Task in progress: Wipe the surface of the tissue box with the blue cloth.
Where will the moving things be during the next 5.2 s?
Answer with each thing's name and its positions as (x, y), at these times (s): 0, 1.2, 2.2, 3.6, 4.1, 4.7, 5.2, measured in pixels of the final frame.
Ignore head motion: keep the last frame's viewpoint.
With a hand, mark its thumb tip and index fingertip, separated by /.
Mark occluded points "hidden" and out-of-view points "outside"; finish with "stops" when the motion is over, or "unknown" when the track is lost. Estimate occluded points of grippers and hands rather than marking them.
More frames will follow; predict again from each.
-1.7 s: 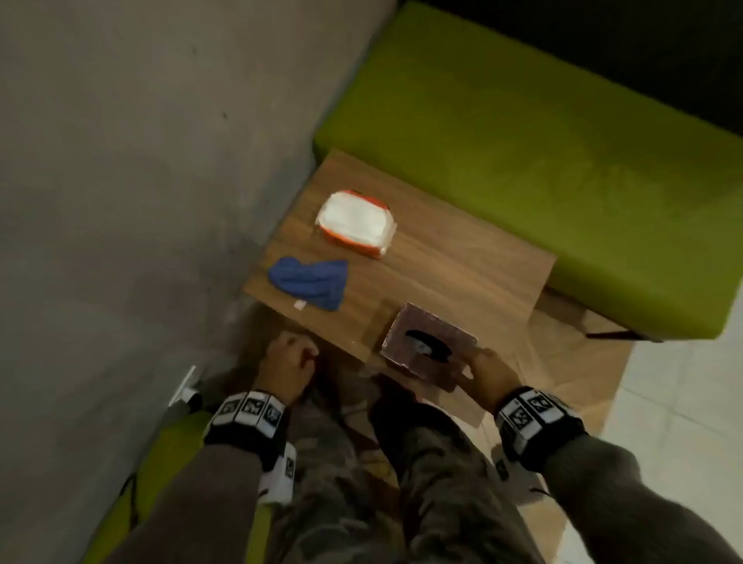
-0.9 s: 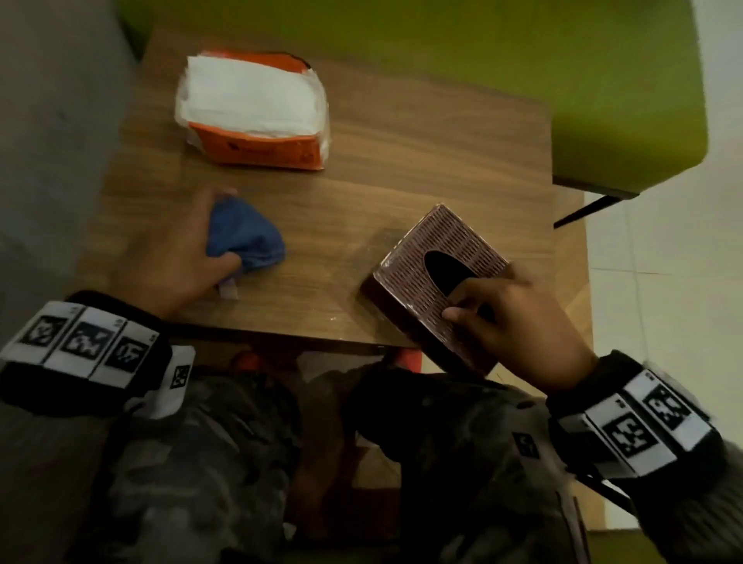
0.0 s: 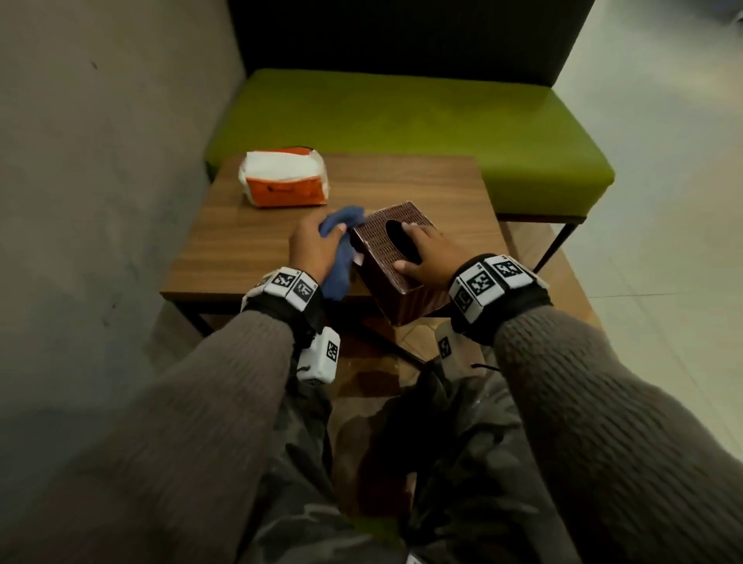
blue cloth: (340, 248) (361, 274) (362, 272) (366, 293) (354, 266) (355, 281) (345, 277)
left hand: (339, 230)/(341, 223) (361, 258)/(375, 248) (359, 258)/(379, 244) (375, 279)/(387, 268) (348, 262)/(364, 251) (358, 274)/(369, 259) (343, 258)/(357, 249)
right hand: (396, 264)/(406, 222) (395, 262)/(389, 229) (394, 258)/(391, 230) (389, 260)/(392, 218) (379, 251)/(423, 246) (390, 264)/(394, 225) (384, 260)/(393, 223)

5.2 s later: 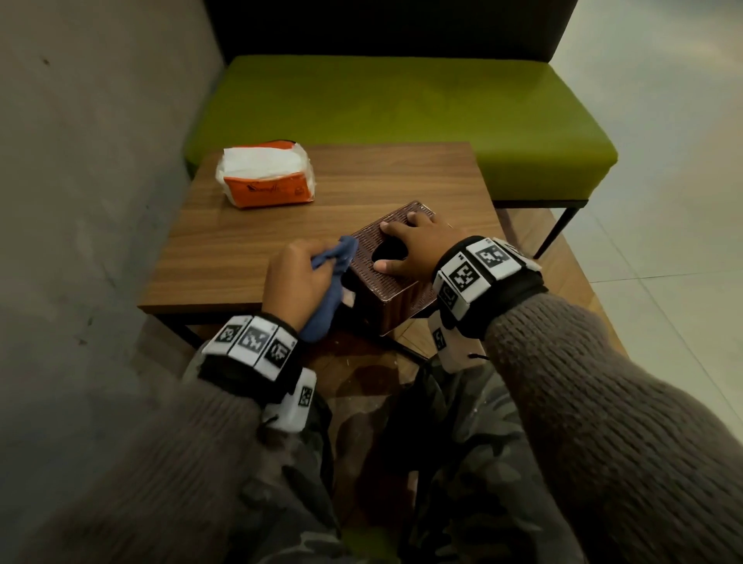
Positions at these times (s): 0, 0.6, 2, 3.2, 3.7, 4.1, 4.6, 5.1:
blue cloth: (332, 283) (362, 320) (340, 256) (336, 269) (350, 299) (350, 296) (373, 328) (357, 294)
left hand: (329, 262)/(344, 252) (360, 303)/(375, 286) (328, 253)/(348, 246) (336, 253)/(348, 233) (354, 277)/(358, 265) (352, 280)/(362, 266) (372, 313)/(385, 293) (354, 292)/(368, 266)
right hand: (373, 263)/(383, 221) (371, 260)/(386, 220) (388, 270)/(369, 228) (382, 275)/(376, 220) (383, 272)/(375, 219) (380, 272)/(371, 219) (382, 263)/(373, 215) (383, 253)/(374, 218)

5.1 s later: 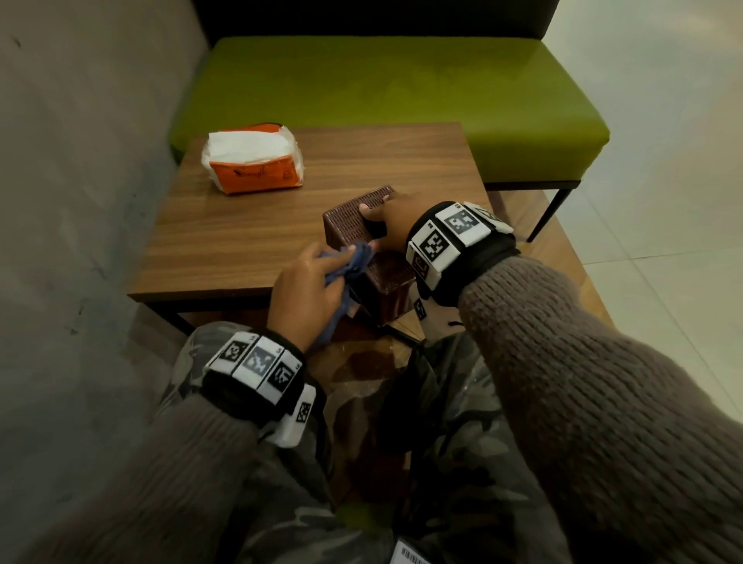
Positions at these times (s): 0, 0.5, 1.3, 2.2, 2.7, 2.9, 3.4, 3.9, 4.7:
blue cloth: (346, 276) (334, 263) (344, 273) (321, 262) (342, 298) (333, 280) (330, 260) (345, 288) (322, 239)
left hand: (342, 274)/(356, 248) (332, 248)/(341, 229) (343, 264)/(355, 258) (324, 233)/(332, 243) (338, 280)/(347, 265) (333, 262)/(341, 243) (324, 247)/(339, 227) (353, 278)/(348, 265) (321, 223)/(323, 214)
right hand: (371, 235)/(362, 200) (368, 241)/(365, 203) (386, 255)/(377, 196) (370, 258)/(364, 210) (366, 257)/(363, 209) (364, 255)/(361, 206) (364, 255)/(362, 208) (354, 244)/(365, 201) (389, 248)/(391, 211)

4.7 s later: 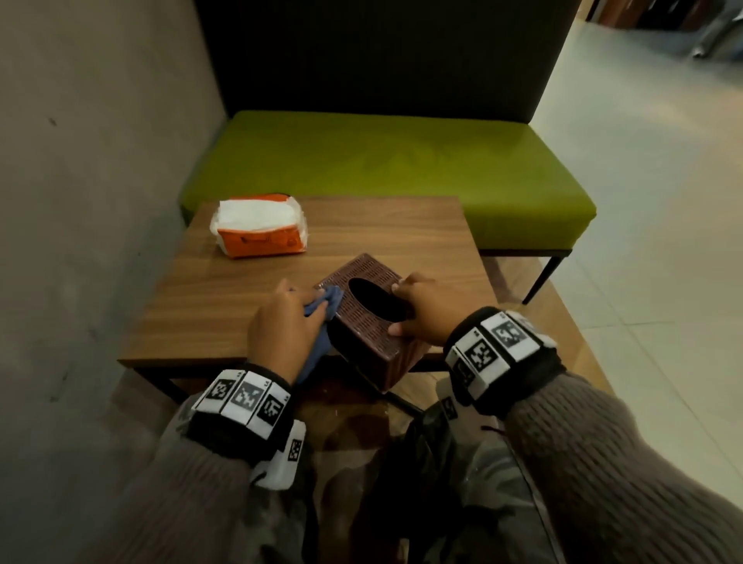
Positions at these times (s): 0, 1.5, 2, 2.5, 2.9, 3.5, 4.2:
brown woven tissue box: (376, 316) (362, 299) (362, 300) (359, 302) (360, 301) (367, 311) (368, 316)
blue cloth: (323, 314) (386, 335) (366, 308) (358, 342) (360, 323) (331, 333) (342, 328)
left hand: (323, 299)/(325, 288) (385, 335)/(398, 324) (362, 311)/(375, 298) (364, 340)/(373, 327) (357, 331)/(366, 316) (334, 331)/(346, 315) (350, 336)/(364, 327)
right hand: (389, 325)/(392, 287) (363, 361)/(420, 300) (362, 360)/(417, 295) (361, 363)/(415, 293) (364, 362)/(413, 298) (330, 330)/(375, 271) (382, 272)/(398, 257)

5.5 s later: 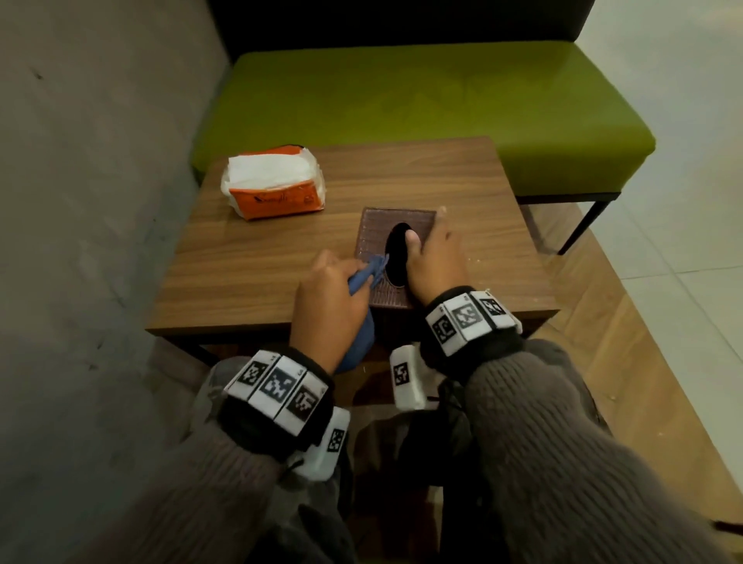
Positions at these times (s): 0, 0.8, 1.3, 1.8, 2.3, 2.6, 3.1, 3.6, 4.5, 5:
brown woven tissue box: (397, 257) (383, 272) (381, 272) (382, 273) (381, 274) (382, 272) (381, 272) (379, 257) (389, 254) (380, 254)
blue cloth: (365, 291) (344, 250) (336, 242) (349, 287) (332, 275) (329, 289) (344, 233) (349, 269) (375, 230) (326, 246)
left hand: (368, 275)/(372, 273) (352, 255)/(360, 241) (343, 240)/(344, 226) (361, 292)/(371, 274) (344, 274)/(355, 261) (342, 290)/(355, 277) (345, 234)/(353, 227) (353, 277)/(360, 258) (373, 210)/(371, 207) (335, 263)/(347, 245)
right hand: (411, 229)/(445, 209) (384, 235)/(401, 202) (380, 233)/(396, 204) (371, 304)/(413, 226) (386, 313)/(401, 223) (404, 311)/(395, 221) (405, 317)/(391, 223) (384, 298)/(411, 214) (383, 302)/(436, 233) (383, 303)/(436, 231)

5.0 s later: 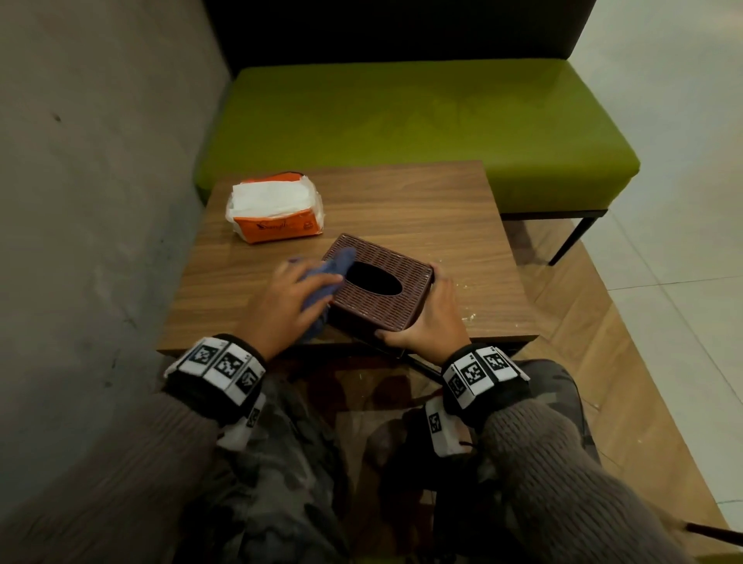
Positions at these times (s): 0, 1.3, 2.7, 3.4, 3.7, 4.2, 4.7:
brown woven tissue box: (374, 286) (370, 292) (373, 295) (348, 278) (363, 304) (358, 306) (356, 304)
blue cloth: (324, 281) (321, 293) (344, 337) (351, 333) (333, 325) (305, 309) (311, 292)
left hand: (332, 299)/(343, 279) (342, 285)/(349, 281) (377, 314)/(370, 313) (390, 301)/(390, 286) (366, 303)/(370, 299) (333, 295)/(341, 293) (319, 285)/(331, 287)
right hand: (376, 332)/(426, 264) (387, 335)/(415, 259) (356, 350)/(397, 266) (358, 347)/(378, 262) (372, 354)/(368, 268) (380, 355)/(368, 271) (384, 347)/(376, 262)

